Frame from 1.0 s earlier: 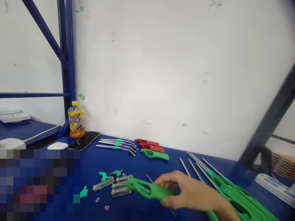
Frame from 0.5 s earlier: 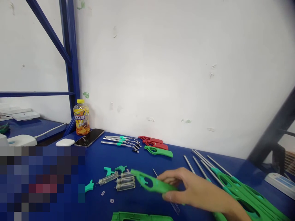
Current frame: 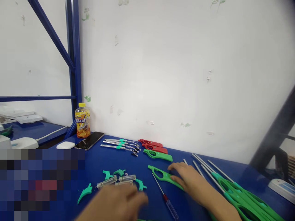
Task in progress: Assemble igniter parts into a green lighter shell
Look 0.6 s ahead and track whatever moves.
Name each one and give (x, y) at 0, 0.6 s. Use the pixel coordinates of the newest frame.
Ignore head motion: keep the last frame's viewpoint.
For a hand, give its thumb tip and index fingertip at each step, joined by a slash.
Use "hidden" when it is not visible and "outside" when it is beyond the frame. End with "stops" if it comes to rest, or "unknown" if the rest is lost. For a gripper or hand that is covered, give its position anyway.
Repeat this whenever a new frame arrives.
left hand: (133, 191)/(135, 185) (118, 152)/(119, 146)
right hand: (171, 175)/(166, 172) (158, 170)/(153, 173)

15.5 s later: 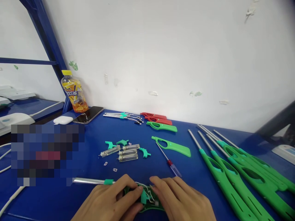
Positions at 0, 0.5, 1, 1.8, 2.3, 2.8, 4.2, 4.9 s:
green lighter shell base half: (154, 200) (154, 198) (155, 195) (154, 196) (154, 197) (155, 196) (149, 201) (141, 201)
metal nozzle tube with teal collar and wires: hidden (98, 181) (104, 180) (105, 181) (103, 184) (107, 183) (115, 184) (108, 185)
clear plastic gas tank: (129, 158) (129, 158) (129, 158) (129, 158) (129, 158) (129, 158) (129, 158) (127, 165)

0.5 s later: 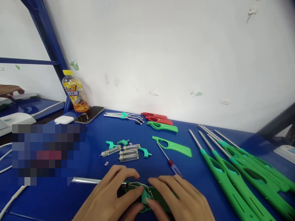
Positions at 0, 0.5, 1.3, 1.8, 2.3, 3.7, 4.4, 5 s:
green lighter shell base half: (155, 198) (156, 196) (155, 197) (156, 198) (156, 197) (150, 202) (143, 202) (143, 202)
metal nozzle tube with teal collar and wires: (99, 181) (106, 180) (105, 181) (103, 185) (108, 183) (111, 187) (100, 191) (100, 191)
clear plastic gas tank: (129, 158) (129, 158) (129, 158) (129, 158) (129, 158) (129, 158) (128, 165) (135, 162)
left hand: (137, 196)/(144, 193) (119, 186)/(125, 176) (115, 186)/(133, 178) (115, 184)/(135, 181) (108, 184)/(135, 189) (117, 181)/(131, 172) (101, 161)/(105, 166) (106, 162)/(110, 165)

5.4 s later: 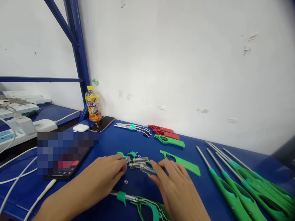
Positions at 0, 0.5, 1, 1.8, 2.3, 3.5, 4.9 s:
green lighter shell base half: (161, 212) (161, 212) (161, 212) (161, 212) (161, 212) (161, 212) (168, 215)
metal nozzle tube with teal collar and wires: (121, 196) (121, 196) (121, 196) (121, 196) (121, 196) (121, 196) (108, 189)
clear plastic gas tank: (148, 170) (151, 168) (151, 168) (150, 170) (149, 169) (147, 167) (179, 180)
small metal valve lever: hidden hidden (142, 159) (143, 158) (141, 158) (139, 162) (174, 178)
left hand: (122, 168)/(121, 178) (136, 157)/(139, 160) (143, 155)/(142, 159) (142, 155)/(144, 155) (136, 156)/(143, 155) (128, 159)/(123, 180) (144, 200)/(157, 201)
right hand: (155, 174)/(150, 164) (155, 173)/(149, 169) (154, 173)/(146, 169) (151, 175)/(146, 168) (153, 174)/(146, 169) (156, 175)/(146, 165) (167, 185)/(174, 187)

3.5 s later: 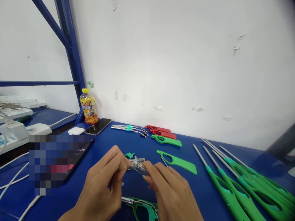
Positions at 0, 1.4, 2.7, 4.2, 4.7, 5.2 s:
green lighter shell base half: (154, 211) (164, 215) (163, 219) (164, 216) stops
metal nozzle tube with teal collar and wires: (125, 200) (101, 193) (97, 193) (102, 194) stops
clear plastic gas tank: (141, 168) (174, 179) (165, 203) (169, 190) stops
small metal valve lever: (131, 163) (168, 178) (157, 205) (159, 190) (158, 191) (158, 192)
left hand: (121, 160)/(116, 182) (139, 202)/(153, 202) (138, 200)/(140, 212) (147, 190)/(156, 195) (148, 190)/(156, 198) (150, 190)/(155, 199)
right hand: (150, 175)/(140, 166) (163, 186)/(169, 187) (166, 207)/(156, 204) (162, 185)/(162, 199) (161, 186)/(158, 198) (162, 189)/(158, 201)

